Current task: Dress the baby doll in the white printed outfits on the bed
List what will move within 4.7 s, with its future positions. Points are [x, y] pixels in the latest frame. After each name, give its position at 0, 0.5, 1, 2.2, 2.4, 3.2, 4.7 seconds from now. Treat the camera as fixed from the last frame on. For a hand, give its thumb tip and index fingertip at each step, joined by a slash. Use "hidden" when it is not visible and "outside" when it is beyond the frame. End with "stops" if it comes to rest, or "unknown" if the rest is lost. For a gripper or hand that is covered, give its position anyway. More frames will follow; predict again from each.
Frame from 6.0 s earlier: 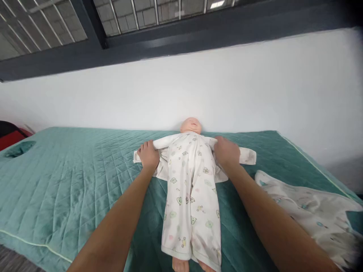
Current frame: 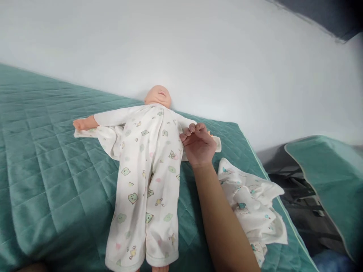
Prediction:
white baby pants with green and pink print: [147, 185] [147, 185] [153, 183] [152, 185] [152, 186] [151, 196] [148, 196]
right hand: [197, 130]/[200, 131] [194, 130]/[196, 129] [176, 126]/[178, 115] [170, 129]/[173, 112] [169, 130]/[170, 116] [171, 138]/[164, 135] [182, 166]/[175, 161]

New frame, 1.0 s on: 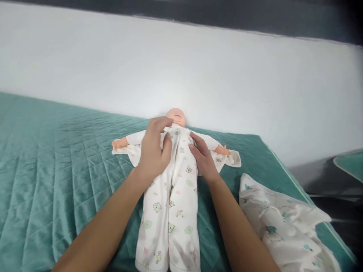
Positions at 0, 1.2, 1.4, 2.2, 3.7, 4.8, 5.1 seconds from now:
white baby pants with green and pink print: [171, 196] [170, 198] [170, 199] [169, 209] stops
right hand: [189, 144]/[190, 134] [184, 147]/[186, 132] [184, 147]/[184, 136] [185, 154]/[179, 152] [198, 181]/[190, 176] [187, 148]/[181, 147] [193, 148]/[191, 143]

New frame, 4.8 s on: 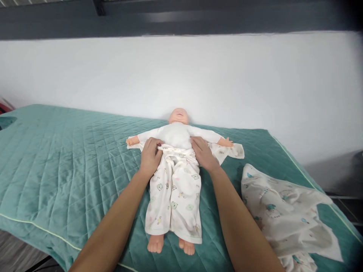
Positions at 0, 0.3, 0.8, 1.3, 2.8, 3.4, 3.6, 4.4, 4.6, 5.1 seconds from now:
white baby pants with green and pink print: [175, 192] [175, 192] [175, 191] [175, 190] [174, 195] [173, 200] [173, 201] [174, 202] [174, 201] [174, 191]
left hand: [158, 149]/[162, 146] [157, 150]/[162, 146] [158, 149]/[162, 145] [158, 149]/[163, 146] [162, 158]/[165, 156] [161, 167]/[162, 165] [163, 167]/[162, 164] [155, 171]/[157, 179] [161, 179]/[159, 176] [165, 166]/[161, 164]
right hand: [190, 141]/[186, 141] [196, 140]/[194, 136] [194, 140]/[191, 139] [196, 141]/[193, 140] [177, 167]/[185, 155] [185, 178]/[188, 181] [188, 184]/[194, 189] [189, 180]/[193, 181] [190, 181]/[192, 180] [188, 169]/[192, 170]

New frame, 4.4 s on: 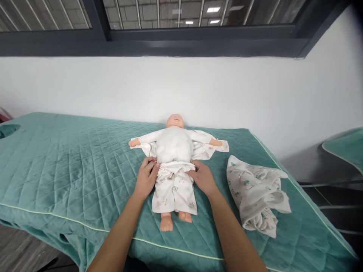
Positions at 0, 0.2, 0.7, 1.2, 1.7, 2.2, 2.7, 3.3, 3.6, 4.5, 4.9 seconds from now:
white baby pants with green and pink print: [174, 187] [174, 187] [174, 179] [174, 170] [176, 172] [175, 178] [176, 181] [176, 184] [175, 185] [169, 260] [168, 221]
left hand: [158, 163]/[159, 170] [163, 169]/[161, 168] [165, 159]/[162, 158] [165, 150]/[162, 149] [164, 165]/[163, 166] [163, 165]/[162, 165] [164, 185]/[162, 184] [175, 205]/[167, 175] [173, 204]/[168, 180] [149, 266]/[155, 237] unknown
right hand: [186, 169]/[189, 170] [186, 170]/[188, 170] [184, 160]/[188, 162] [183, 152]/[187, 155] [183, 153]/[186, 155] [187, 172]/[192, 179] [188, 176]/[186, 171] [178, 203]/[182, 186] [177, 206]/[182, 185] outside/[209, 259] unknown

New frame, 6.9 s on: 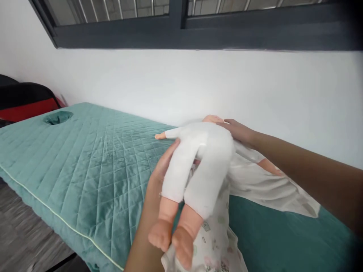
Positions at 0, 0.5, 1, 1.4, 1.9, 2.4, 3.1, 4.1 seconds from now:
white baby pants with green and pink print: [214, 234] [214, 234] [214, 234] [214, 234] [214, 234] [203, 228] [192, 237] [247, 258]
white long-sleeved baby top with green and pink print: [264, 185] [264, 185] [264, 185] [264, 185] [264, 185] [268, 179] [239, 177] hidden

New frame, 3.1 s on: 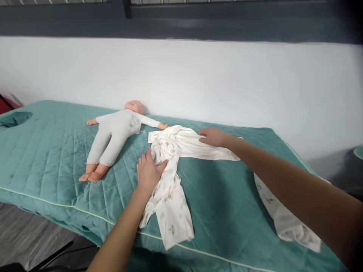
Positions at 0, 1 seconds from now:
left hand: [168, 160]/[153, 148] [241, 203]/[237, 205]

